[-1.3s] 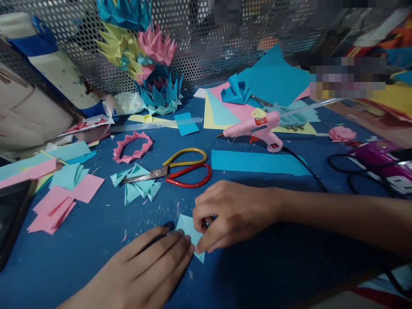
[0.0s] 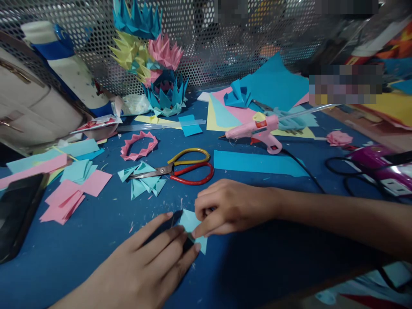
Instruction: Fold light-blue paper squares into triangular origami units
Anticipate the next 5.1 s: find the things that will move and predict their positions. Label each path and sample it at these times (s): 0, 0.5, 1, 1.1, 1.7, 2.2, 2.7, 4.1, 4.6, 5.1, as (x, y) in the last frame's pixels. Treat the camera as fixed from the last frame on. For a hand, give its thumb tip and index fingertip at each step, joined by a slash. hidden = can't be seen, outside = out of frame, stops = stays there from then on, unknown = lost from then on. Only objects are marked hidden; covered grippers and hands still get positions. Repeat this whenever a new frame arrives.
left hand: (188, 274)/(201, 249) (188, 271)/(198, 247) (176, 260)/(184, 236) (177, 261)/(184, 237) (188, 280)/(202, 255) (181, 275)/(199, 249) (179, 271)/(200, 250) (179, 275)/(205, 242) (182, 275)/(204, 245) (182, 273)/(205, 247)
right hand: (205, 234)/(196, 238) (204, 235)/(195, 239) (205, 236)/(194, 238) (205, 237)/(194, 237) (206, 235)/(195, 238) (212, 244)/(193, 229) (197, 224)/(197, 222) (185, 221)/(192, 217) stops

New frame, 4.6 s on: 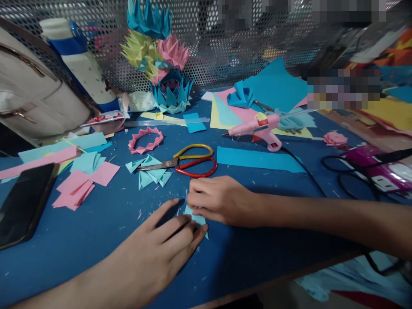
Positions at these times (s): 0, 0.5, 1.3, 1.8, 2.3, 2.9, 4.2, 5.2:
left hand: (189, 257)/(209, 231) (188, 256)/(210, 232) (189, 259)/(211, 233) (189, 256)/(209, 234) (186, 257)/(213, 242) (190, 259)/(209, 235) stops
right hand: (193, 209)/(197, 207) (193, 209)/(195, 206) (194, 208)/(195, 207) (194, 209)/(196, 207) (194, 210)/(195, 207) (194, 209)/(195, 207) (212, 210)/(207, 208) (193, 207)/(195, 208)

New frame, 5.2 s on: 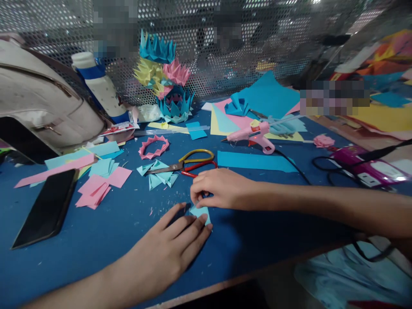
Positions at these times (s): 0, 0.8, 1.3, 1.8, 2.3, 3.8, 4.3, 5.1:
left hand: (196, 250)/(213, 228) (198, 250)/(213, 228) (198, 250)/(214, 227) (196, 249)/(213, 226) (196, 247)/(212, 225) (197, 249)/(213, 227) (186, 240)/(213, 226) (181, 237)/(206, 222)
right hand: (198, 204)/(199, 205) (204, 213)/(199, 211) (216, 209)/(221, 210) (202, 203)/(205, 204) (207, 204)/(206, 209) (211, 212)/(208, 212) (206, 209)/(204, 204) (215, 209)/(209, 210)

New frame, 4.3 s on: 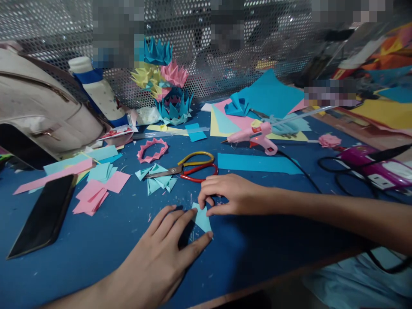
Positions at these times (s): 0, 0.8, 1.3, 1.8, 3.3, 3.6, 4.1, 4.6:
light-blue folded origami paper: (202, 219) (205, 219) (208, 222) (206, 229) (202, 227) stops
left hand: (185, 249)/(213, 234) (180, 246)/(206, 230) (186, 236)/(210, 225) (185, 234)/(199, 236) (173, 243)/(194, 229) (186, 254)/(200, 228) (196, 278)/(213, 241) (198, 276)/(214, 240)
right hand: (206, 215)/(203, 209) (215, 216)/(209, 216) (212, 218)/(215, 218) (209, 218)/(203, 205) (211, 222)/(206, 218) (215, 224)/(208, 215) (209, 222)/(209, 220) (205, 217)/(207, 218)

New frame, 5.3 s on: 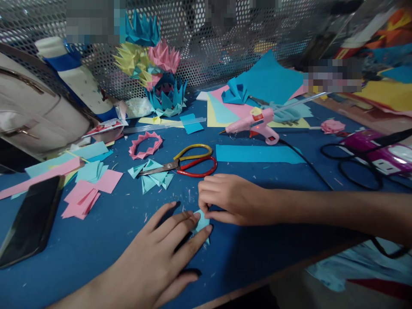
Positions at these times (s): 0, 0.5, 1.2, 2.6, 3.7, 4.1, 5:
left hand: (201, 273)/(214, 231) (201, 268)/(213, 230) (196, 266)/(208, 238) (196, 266)/(212, 233) (196, 269)/(211, 238) (195, 267)/(210, 239) (195, 276)/(211, 245)
right hand: (205, 216)/(206, 214) (206, 216)/(206, 214) (205, 214)/(206, 213) (205, 225)/(207, 221) stops

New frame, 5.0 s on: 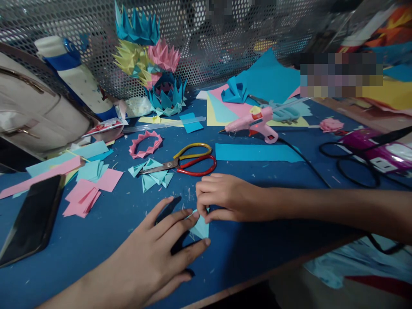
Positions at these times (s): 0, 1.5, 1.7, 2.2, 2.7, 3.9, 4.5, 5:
left hand: (194, 272)/(211, 242) (198, 277)/(210, 232) (198, 275)/(210, 232) (197, 272)/(209, 234) (193, 276)/(209, 242) (196, 274)/(208, 234) (199, 285)/(206, 241) (196, 250)/(204, 233)
right hand: (204, 222)/(204, 216) (203, 212)/(205, 208) (205, 206)/(207, 206) (219, 223)/(213, 213) (217, 215)/(211, 211) (200, 218)/(199, 210) (210, 211)/(205, 207) (206, 215)/(207, 208)

